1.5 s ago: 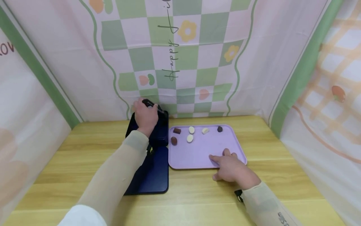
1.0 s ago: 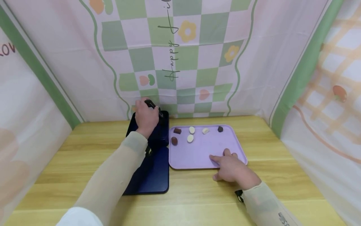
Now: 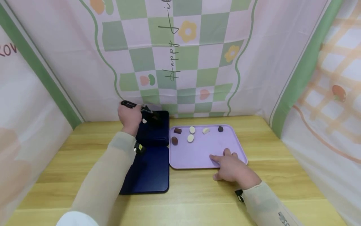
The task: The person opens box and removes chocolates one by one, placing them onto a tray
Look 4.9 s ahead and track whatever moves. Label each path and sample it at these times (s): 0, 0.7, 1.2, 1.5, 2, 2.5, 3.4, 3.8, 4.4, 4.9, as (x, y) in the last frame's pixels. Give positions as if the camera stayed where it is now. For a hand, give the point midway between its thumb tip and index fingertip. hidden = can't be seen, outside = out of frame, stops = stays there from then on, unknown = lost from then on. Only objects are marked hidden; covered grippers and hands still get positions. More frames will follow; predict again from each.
black kitchen tongs: (143, 110) (144, 111) (172, 117) (186, 124) (194, 128) (194, 128) (145, 105) (139, 110) (140, 114) (142, 115)
left hand: (142, 103) (137, 106) (170, 110) (187, 119) (198, 124) (196, 122) (144, 96) (139, 102) (141, 107) (146, 108)

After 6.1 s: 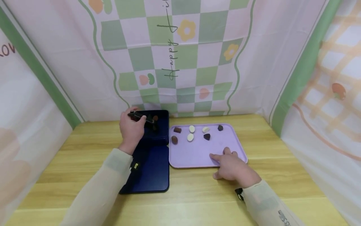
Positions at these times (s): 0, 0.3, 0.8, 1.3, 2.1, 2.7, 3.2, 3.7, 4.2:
black kitchen tongs: (144, 119) (137, 118) (139, 115) (170, 113) (206, 131) (209, 133) (188, 117) (141, 111) (142, 116)
left hand: (149, 112) (137, 111) (136, 113) (167, 111) (211, 130) (212, 131) (185, 115) (139, 111) (144, 116)

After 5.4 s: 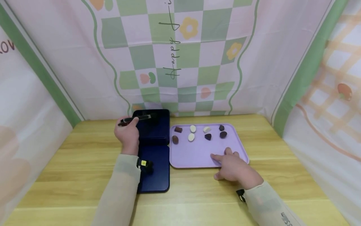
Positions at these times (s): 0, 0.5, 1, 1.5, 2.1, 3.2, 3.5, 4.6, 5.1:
black kitchen tongs: (139, 118) (134, 116) (142, 114) (160, 124) (166, 133) (142, 111) (132, 114) (133, 119) (132, 119)
left hand: (141, 117) (128, 113) (138, 109) (160, 119) (172, 125) (144, 108) (133, 113) (136, 118) (135, 118)

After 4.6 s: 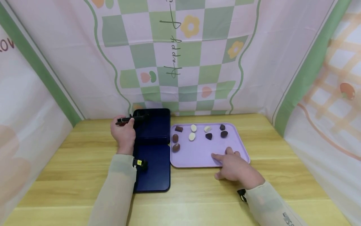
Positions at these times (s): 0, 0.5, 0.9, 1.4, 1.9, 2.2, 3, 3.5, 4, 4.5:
black kitchen tongs: (134, 119) (133, 119) (134, 114) (151, 114) (170, 129) (173, 131) (174, 130) (137, 110) stops
left hand: (137, 117) (135, 117) (131, 114) (147, 111) (171, 123) (175, 125) (175, 122) (136, 107) (142, 107) (144, 107)

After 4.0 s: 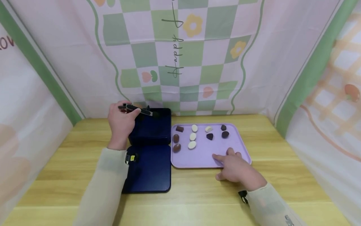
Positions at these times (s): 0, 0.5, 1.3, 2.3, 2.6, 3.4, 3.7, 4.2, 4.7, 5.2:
black kitchen tongs: (140, 110) (139, 109) (139, 111) (131, 112) (130, 112) (155, 110) (164, 118) (180, 129) (187, 133) (189, 133)
left hand: (143, 107) (145, 106) (144, 107) (135, 106) (132, 106) (151, 105) (160, 114) (177, 124) (186, 127) (187, 125)

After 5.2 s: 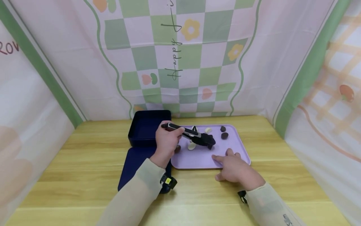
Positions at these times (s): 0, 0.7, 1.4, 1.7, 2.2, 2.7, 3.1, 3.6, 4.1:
black kitchen tongs: (188, 134) (188, 130) (153, 107) (118, 104) (98, 120) (103, 130) (103, 133) (104, 137) (104, 144)
left hand: (187, 126) (185, 123) (146, 105) (114, 102) (97, 119) (105, 131) (107, 137) (108, 144) (107, 155)

